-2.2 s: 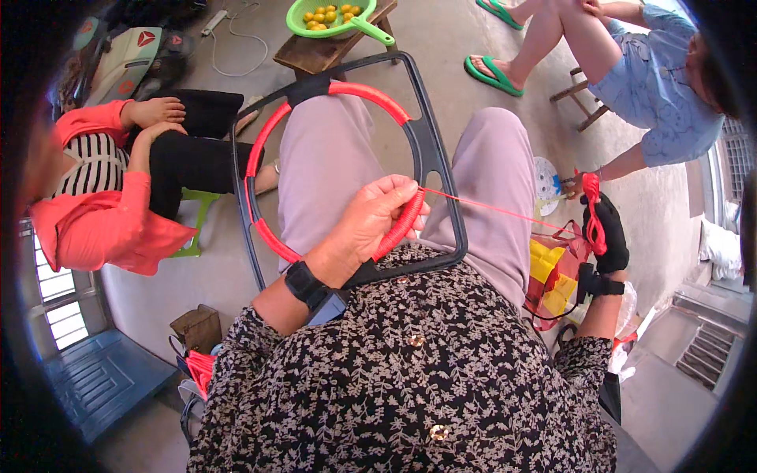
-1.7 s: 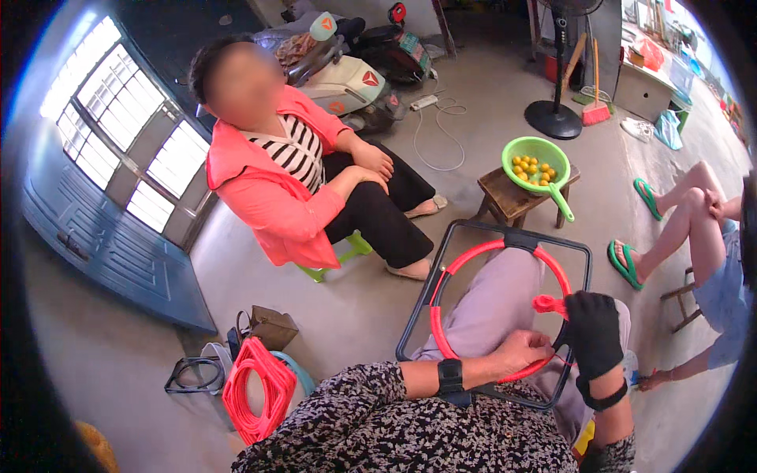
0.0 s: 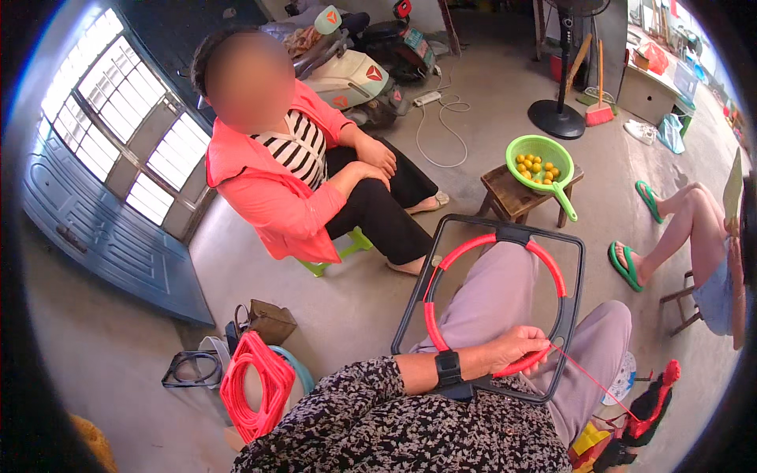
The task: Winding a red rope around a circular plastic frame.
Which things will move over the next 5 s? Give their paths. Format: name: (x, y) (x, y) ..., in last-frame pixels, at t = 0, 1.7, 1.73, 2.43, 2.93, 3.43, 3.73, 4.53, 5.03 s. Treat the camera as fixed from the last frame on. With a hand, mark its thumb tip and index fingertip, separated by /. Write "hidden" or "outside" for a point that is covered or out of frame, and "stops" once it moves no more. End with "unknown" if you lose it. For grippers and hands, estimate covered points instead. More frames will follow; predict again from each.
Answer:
black plastic frame with red-wrapped ring: (564, 316) (561, 306) (562, 307) (562, 306) (556, 298) (562, 306) (561, 306) (555, 273) (562, 308)
bundle of red rope: (660, 390) (561, 364) (567, 371) (631, 306) (544, 313) (562, 358) (655, 382) (533, 322) (545, 324)
right hand: (655, 380)/(649, 370) (569, 367)/(572, 343) (587, 366)/(587, 345) (630, 317)/(637, 299) (560, 322)/(556, 297) (570, 362)/(573, 342) (636, 383)/(648, 363) (542, 316)/(534, 298) (554, 364)/(557, 347)

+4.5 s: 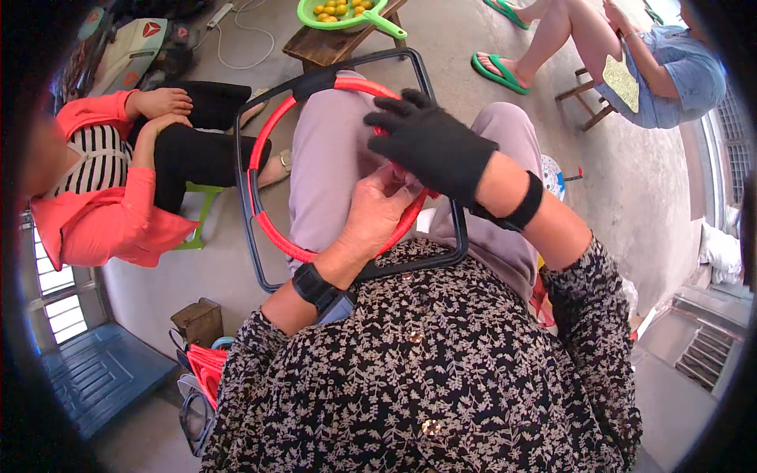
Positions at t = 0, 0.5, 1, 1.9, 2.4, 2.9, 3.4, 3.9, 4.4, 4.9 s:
black plastic frame with red-wrapped ring: (396, 99) (428, 137) (424, 133) (432, 136) (398, 99) (423, 132) (427, 134) (428, 136) (396, 99) (427, 134)
bundle of red rope: (396, 169) (414, 164) (452, 193) (598, 158) (405, 189) (417, 212) (638, 184) (503, 94) (399, 135) (430, 201)
right hand: (404, 156)/(382, 141) (454, 207)/(446, 185) (461, 198)/(447, 171) (613, 149)/(600, 129) (407, 161)/(387, 149) (448, 210)/(431, 186) (644, 187)/(628, 164) (511, 119)/(510, 93) (429, 150)/(405, 122) (454, 226)/(434, 181)

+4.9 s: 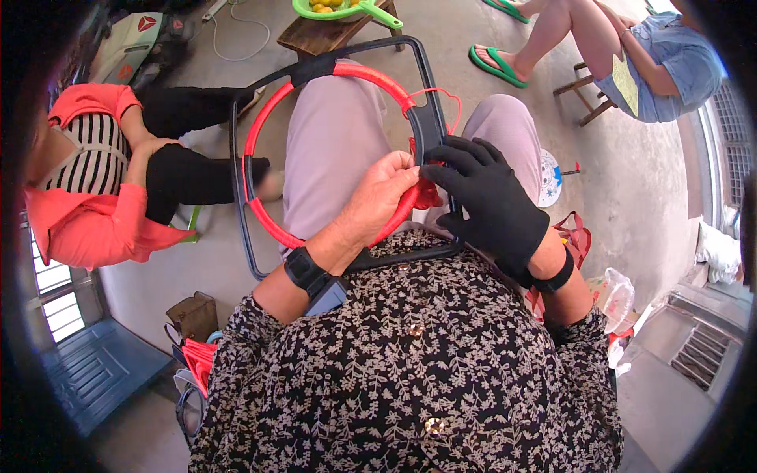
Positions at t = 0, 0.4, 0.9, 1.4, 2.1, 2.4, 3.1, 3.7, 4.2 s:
black plastic frame with red-wrapped ring: (423, 123) (425, 124) (422, 125) (425, 123) (387, 84) (424, 122) (427, 123) (361, 71) (423, 120)
bundle of red rope: (426, 192) (430, 192) (587, 185) (608, 171) (399, 132) (421, 201) (626, 188) (392, 77) (421, 192)
left hand: (421, 169)/(426, 170) (416, 167)/(419, 168) (414, 165)/(418, 175) (413, 161)/(415, 164) (418, 174)/(416, 166) (416, 161)/(420, 166) (412, 160)/(416, 168) (416, 166)/(412, 159) (415, 157)/(422, 160)
right hand: (451, 217)/(431, 170) (455, 204)/(436, 166) (586, 168)/(569, 147) (621, 153)/(606, 145) (416, 137)/(397, 111) (454, 199)/(435, 169) (629, 175)/(618, 160) (399, 127)/(383, 117) (454, 190)/(431, 162)

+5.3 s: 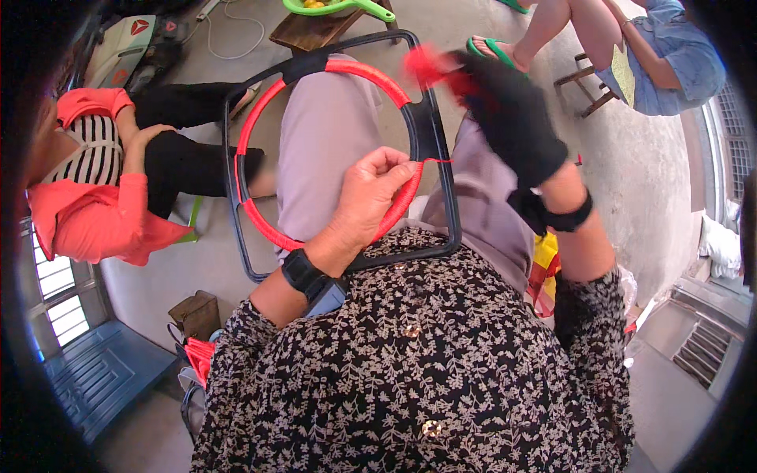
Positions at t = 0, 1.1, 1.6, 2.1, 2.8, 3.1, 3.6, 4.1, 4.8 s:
black plastic frame with red-wrapped ring: (421, 121) (416, 118) (413, 120) (417, 115) (425, 113) (415, 103) (406, 110) (413, 117) (421, 116)
bundle of red rope: (440, 71) (409, 200) (610, 175) (470, 44) (433, 181) (420, 172) (532, 165) (577, 176) (450, 217)
left hand: (411, 166)/(410, 163) (405, 151)/(412, 159) (404, 159)/(412, 166) (408, 155)/(410, 159) (415, 148)/(422, 153) (404, 145)/(409, 149) (398, 153)/(411, 160) (400, 157)/(409, 163) (406, 155)/(416, 162)
right hand: (473, 97)/(470, 67) (441, 196)/(420, 172) (623, 165)/(605, 136) (485, 71)/(482, 45) (464, 174)/(450, 140) (432, 184)/(424, 144) (538, 154)/(528, 142) (587, 172)/(580, 172) (450, 206)/(440, 198)

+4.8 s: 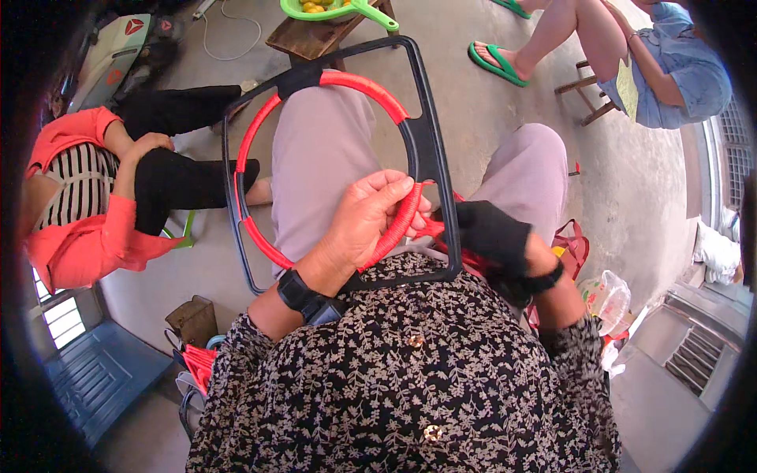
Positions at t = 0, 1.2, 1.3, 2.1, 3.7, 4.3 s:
black plastic frame with red-wrapped ring: (420, 136) (403, 144) (401, 144) (408, 137) (405, 145) (402, 149)
bundle of red rope: (447, 236) (493, 194) (516, 196) (487, 201) (491, 184) (508, 202)
left hand: (404, 178)/(414, 185) (383, 183)/(398, 196) (386, 186)/(397, 197) (394, 177)/(410, 187) (394, 181)/(391, 183) (422, 207)/(413, 216)
right hand: (447, 227)/(437, 217) (527, 189)/(526, 171) (541, 190)/(540, 172) (463, 204)/(466, 205) (483, 157)/(482, 172) (477, 189)/(483, 204)

